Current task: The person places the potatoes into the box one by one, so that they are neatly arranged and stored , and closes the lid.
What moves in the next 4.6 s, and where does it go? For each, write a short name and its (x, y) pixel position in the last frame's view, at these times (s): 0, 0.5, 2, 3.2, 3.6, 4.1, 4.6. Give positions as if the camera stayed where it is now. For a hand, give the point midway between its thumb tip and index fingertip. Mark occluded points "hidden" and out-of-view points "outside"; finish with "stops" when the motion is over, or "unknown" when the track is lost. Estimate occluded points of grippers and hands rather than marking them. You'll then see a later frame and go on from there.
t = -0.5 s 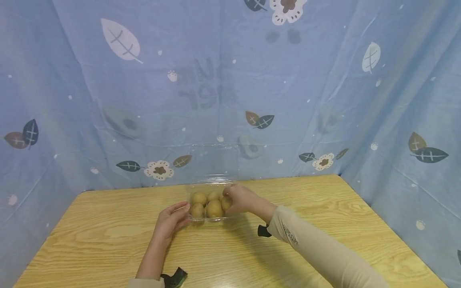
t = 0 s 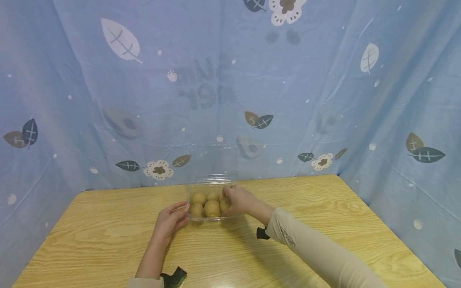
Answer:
left hand: (188, 205) (188, 205) (185, 204) (184, 171) (186, 194) (187, 214) (190, 221)
right hand: (225, 207) (225, 209) (230, 193) (247, 167) (246, 194) (245, 210) (244, 219)

